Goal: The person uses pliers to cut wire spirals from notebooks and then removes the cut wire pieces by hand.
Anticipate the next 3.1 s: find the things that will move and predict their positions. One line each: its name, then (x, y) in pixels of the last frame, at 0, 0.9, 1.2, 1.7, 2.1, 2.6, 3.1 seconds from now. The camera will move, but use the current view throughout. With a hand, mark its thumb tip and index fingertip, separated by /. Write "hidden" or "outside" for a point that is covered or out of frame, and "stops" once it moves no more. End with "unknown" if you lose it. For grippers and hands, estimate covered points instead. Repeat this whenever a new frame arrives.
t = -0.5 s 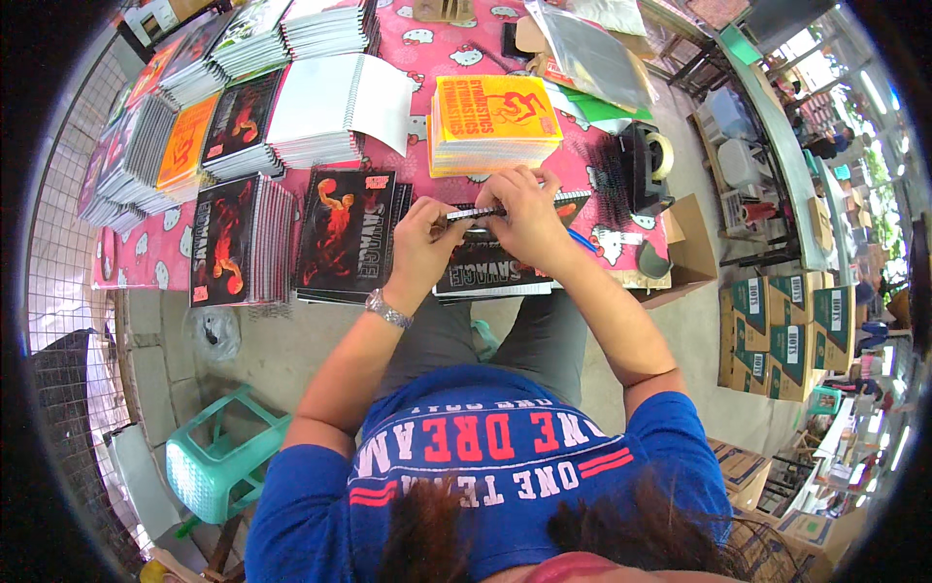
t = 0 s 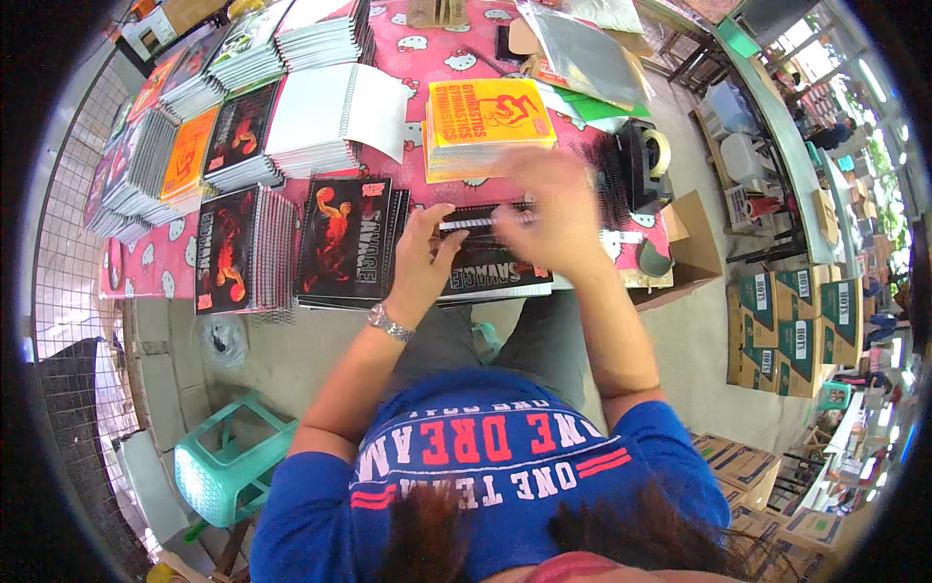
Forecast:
black Savage spiral notebook: (498, 224) (507, 213) (503, 217) (341, 252) (342, 238) stops
black Savage notebook: (491, 265) (491, 265) (491, 265) (491, 265) (498, 249) (499, 247) (507, 246)
blue-handled pliers: (540, 249) (468, 268) (482, 281) (567, 259) stops
black wire spiral: hidden hidden hidden hidden hidden (633, 200) (589, 281)
left hand: (455, 233)/(447, 217) (447, 233)/(447, 222) (444, 235)/(447, 226) (383, 184)/(379, 173) (491, 219)/(493, 211) (490, 209)/(494, 198) (488, 242)/(514, 221)
right hand: (508, 213)/(503, 171) (473, 295)/(485, 235) (497, 290)/(467, 268) (575, 213)/(586, 201) (595, 173)/(601, 176) (634, 188)/(629, 180) (597, 270)/(590, 253)

